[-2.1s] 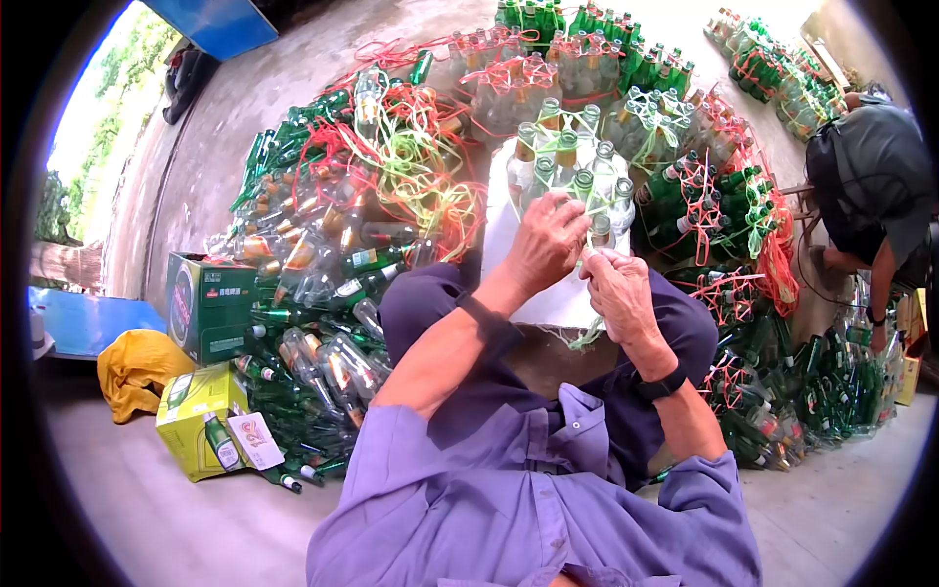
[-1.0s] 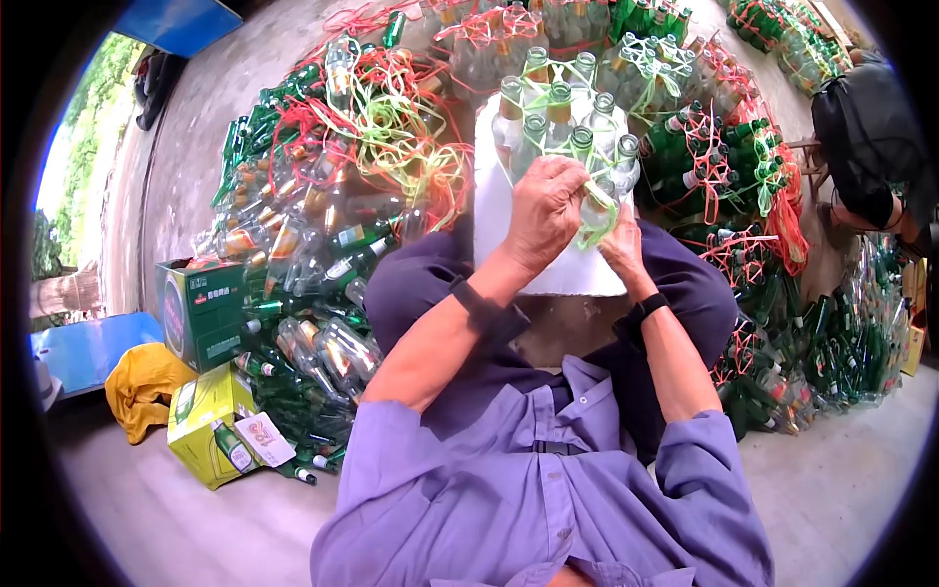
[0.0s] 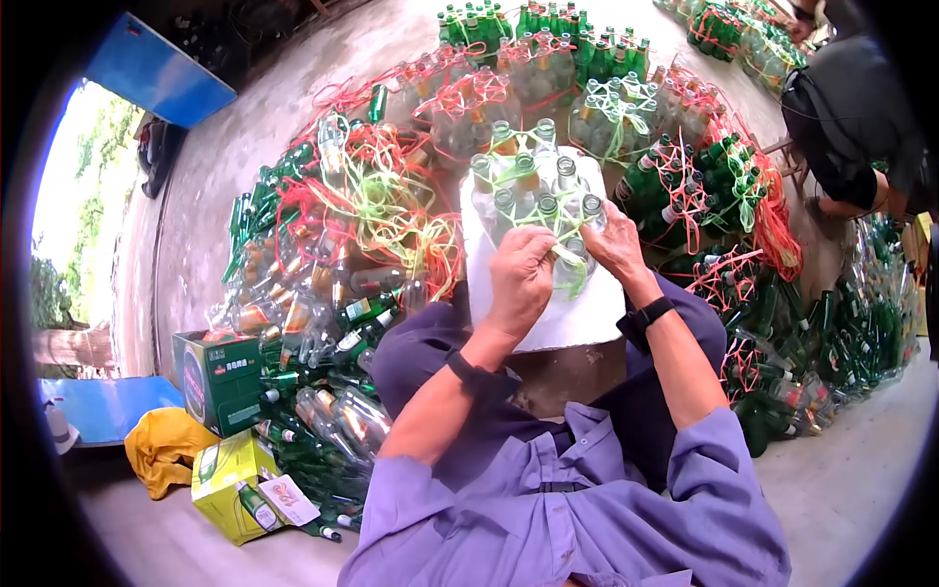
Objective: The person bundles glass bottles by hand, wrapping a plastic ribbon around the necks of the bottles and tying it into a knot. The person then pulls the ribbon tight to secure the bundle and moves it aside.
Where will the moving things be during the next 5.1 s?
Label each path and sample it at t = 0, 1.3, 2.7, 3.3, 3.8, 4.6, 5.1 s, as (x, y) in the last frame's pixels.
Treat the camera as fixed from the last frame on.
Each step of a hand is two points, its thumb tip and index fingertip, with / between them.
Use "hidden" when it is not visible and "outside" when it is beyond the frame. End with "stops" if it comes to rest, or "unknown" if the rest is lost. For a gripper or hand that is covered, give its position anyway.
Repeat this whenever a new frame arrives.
light green plastic ribbon: (568, 252) (567, 251) (556, 239) (557, 251) (556, 262) (558, 271) (560, 273)
left hand: (551, 247)/(555, 237) (551, 243)/(551, 235) (548, 265)/(557, 253) stops
right hand: (574, 220)/(599, 200) (601, 235)/(605, 226) (555, 275)/(564, 276) (552, 275)/(566, 288) (559, 276)/(565, 283) (573, 284)/(576, 292) (573, 289)/(578, 299)

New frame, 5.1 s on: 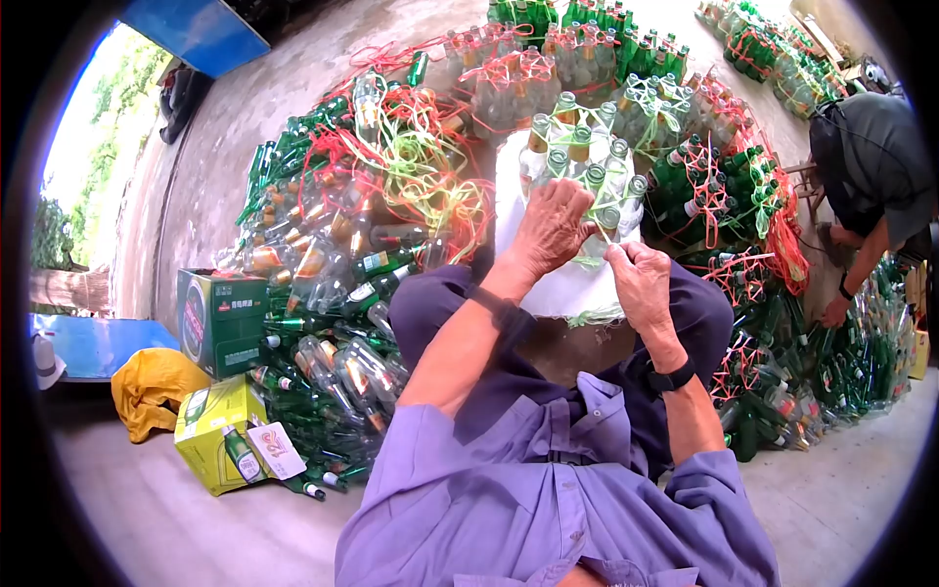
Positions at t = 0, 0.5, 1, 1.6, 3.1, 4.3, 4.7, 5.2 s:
light green plastic ribbon: (600, 230) (598, 231) (596, 205) (606, 190) (599, 194) (592, 188) (593, 190) (596, 198)
left hand: (594, 224)/(590, 198) (593, 224)/(588, 200) (597, 208)/(589, 198) (590, 204)/(588, 197) stops
right hand: (612, 245)/(614, 257) (603, 245)/(603, 255) (604, 202)/(600, 217) (614, 183)/(623, 191) (608, 192)/(620, 183) (606, 198)/(600, 188) (606, 191)/(610, 190) (605, 199)/(619, 202)

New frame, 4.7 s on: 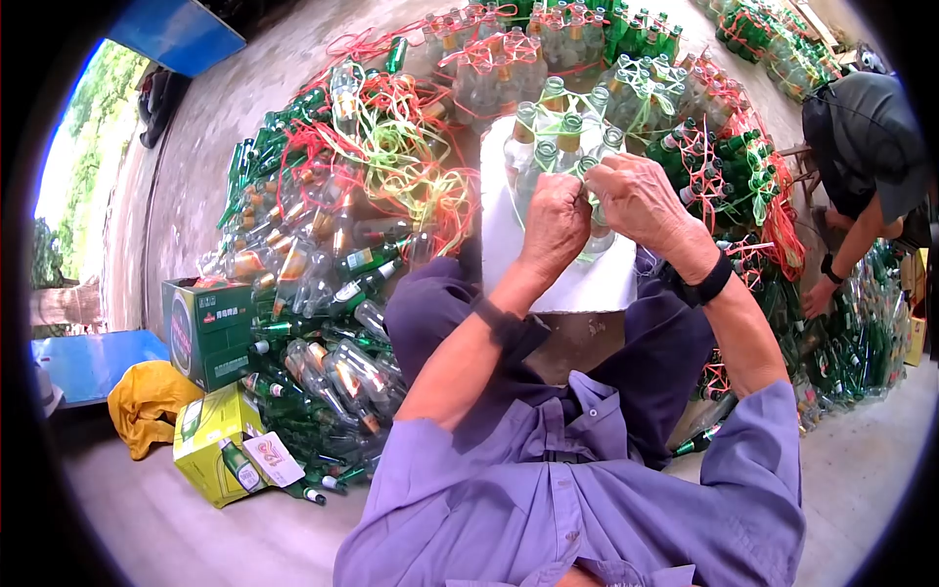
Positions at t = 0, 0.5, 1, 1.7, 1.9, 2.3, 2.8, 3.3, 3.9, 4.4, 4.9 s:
left hand: (580, 193)/(582, 194) (583, 198)/(584, 192) (582, 194)/(576, 178) (579, 192)/(570, 153) (581, 192)/(575, 156) (581, 193)/(576, 150) (581, 194)/(578, 151) (582, 191)/(580, 155) (584, 194)/(570, 163) stops
right hand: (601, 186)/(606, 186) (601, 196)/(615, 199) (608, 185)/(622, 189) (603, 186)/(617, 176) (601, 186)/(616, 172) (594, 186)/(621, 164) (591, 181)/(619, 154) (598, 183)/(618, 162) (613, 185)/(619, 162) (618, 203)/(625, 175) (591, 206)/(601, 199)

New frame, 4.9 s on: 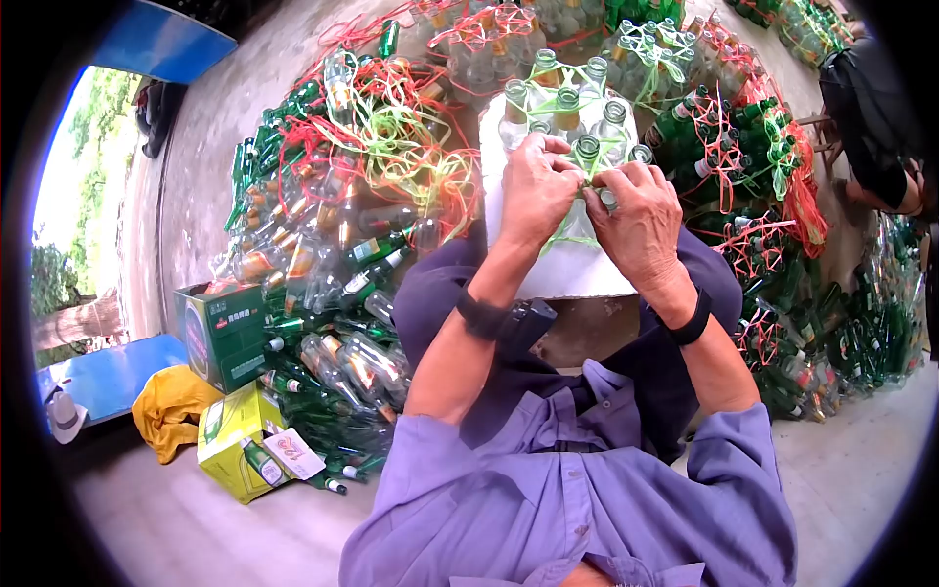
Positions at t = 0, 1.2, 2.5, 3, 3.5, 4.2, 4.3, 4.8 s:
right hand: (592, 192)/(602, 183) (583, 186)/(593, 181) (588, 184)/(598, 181) (585, 183)/(596, 181) (583, 186)/(589, 187) (584, 186)/(591, 187) (582, 189)/(587, 191) (580, 194)/(582, 196)

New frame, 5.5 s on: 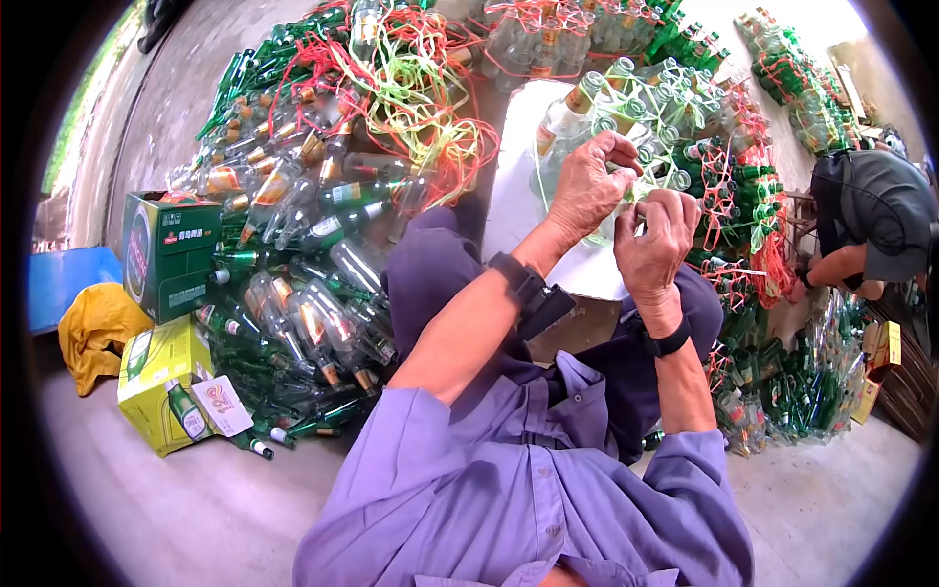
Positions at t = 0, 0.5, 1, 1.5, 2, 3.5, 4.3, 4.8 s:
light green plastic ribbon: (634, 188) (630, 190) (640, 192) (646, 193) stops
left hand: (628, 170)/(631, 156) (611, 164)/(612, 156) (630, 199)/(627, 188) (630, 201)/(630, 194) (629, 200)/(632, 193) (654, 203)/(653, 192) (644, 186)/(643, 175) (644, 188)/(631, 169)
right hand: (634, 207)/(640, 211) (634, 210)/(640, 206) (639, 212)/(649, 203) (645, 223)/(653, 207) (665, 224)/(689, 202) (633, 199)/(626, 202) (662, 224)/(660, 215) (656, 214)/(653, 209)

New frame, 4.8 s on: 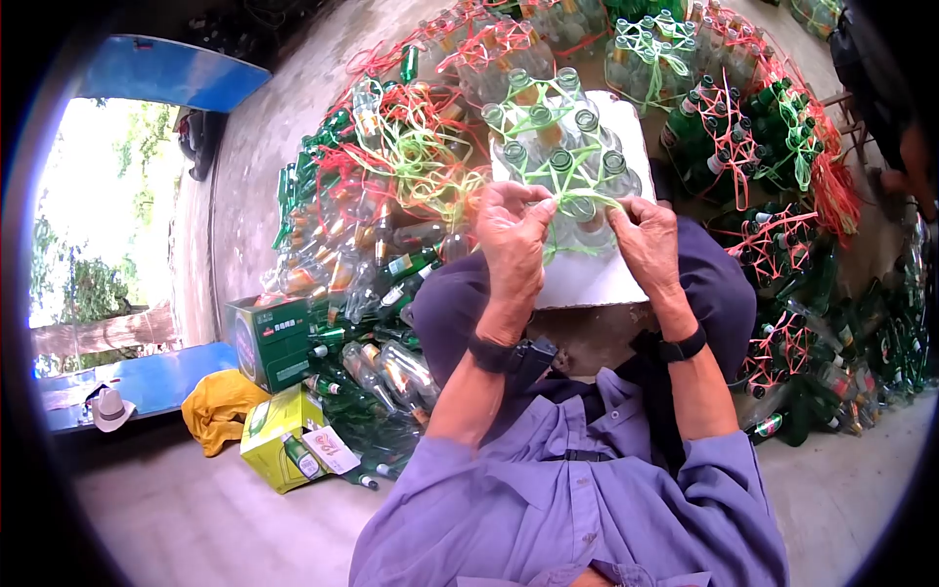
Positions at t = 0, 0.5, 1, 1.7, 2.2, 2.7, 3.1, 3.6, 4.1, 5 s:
light green plastic ribbon: (578, 197) (578, 185) (572, 190) (574, 179) (566, 176) (558, 188) (562, 187) (557, 192) stops
right hand: (609, 207)/(610, 202) (611, 144)/(608, 142) (573, 210)/(576, 207) (644, 128)/(611, 118) (582, 155)/(574, 116) (574, 189)/(554, 165) (584, 170)/(583, 163) (565, 199)/(555, 184) (564, 193)/(559, 188) (573, 190)/(576, 181)

